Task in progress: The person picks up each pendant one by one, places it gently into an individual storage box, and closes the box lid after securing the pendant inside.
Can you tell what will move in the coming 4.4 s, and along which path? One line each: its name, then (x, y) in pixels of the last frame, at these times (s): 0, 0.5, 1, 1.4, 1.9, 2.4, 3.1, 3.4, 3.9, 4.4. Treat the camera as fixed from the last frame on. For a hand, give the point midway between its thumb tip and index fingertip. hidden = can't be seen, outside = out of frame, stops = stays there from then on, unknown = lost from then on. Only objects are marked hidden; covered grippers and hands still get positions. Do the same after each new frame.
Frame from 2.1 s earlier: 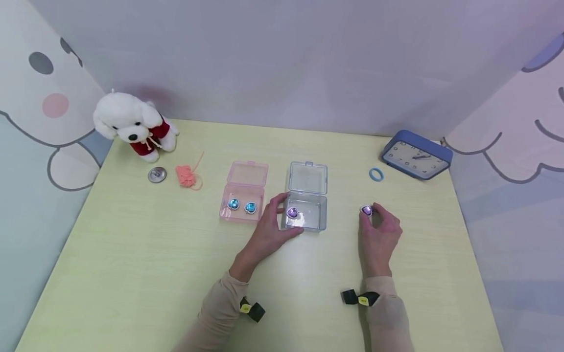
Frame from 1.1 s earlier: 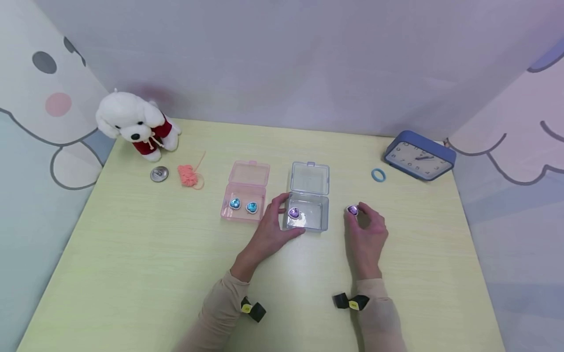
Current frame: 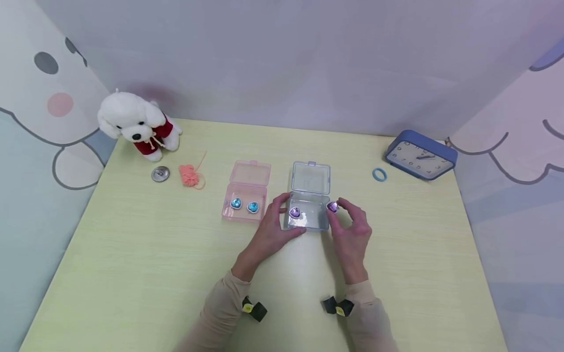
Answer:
purple heart-shaped pendant: (332, 206) (322, 208) (314, 208) (313, 209) (311, 208) (312, 208) (315, 211) stops
right hand: (335, 207) (323, 207) (315, 210) (312, 210) (311, 209) (311, 208) (313, 207) (320, 200) (337, 185) (342, 179)

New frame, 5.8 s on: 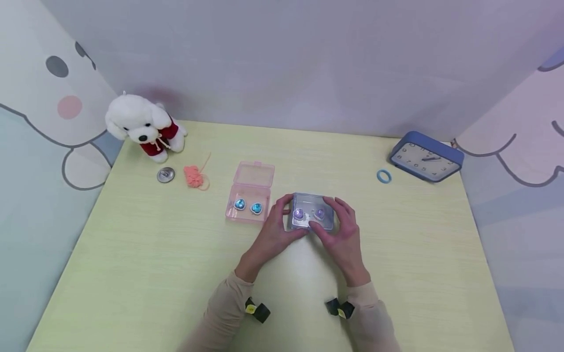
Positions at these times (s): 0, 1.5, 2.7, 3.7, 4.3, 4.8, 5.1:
left hand: (301, 215) (299, 225) (238, 206) stops
right hand: (318, 214) (319, 204) (264, 185) (266, 176) (262, 181) (247, 201) (246, 204)

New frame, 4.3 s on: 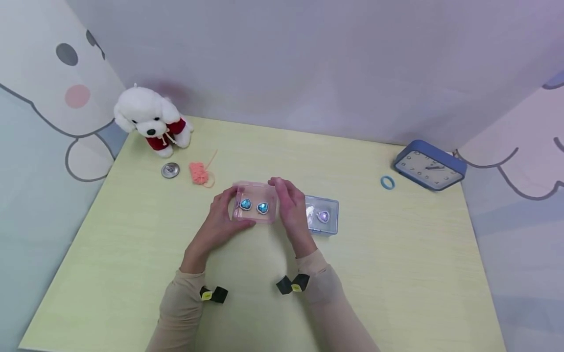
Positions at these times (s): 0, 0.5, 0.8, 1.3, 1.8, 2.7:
right hand: (270, 181) (254, 201) (253, 203) (251, 203) (252, 203) (258, 202)

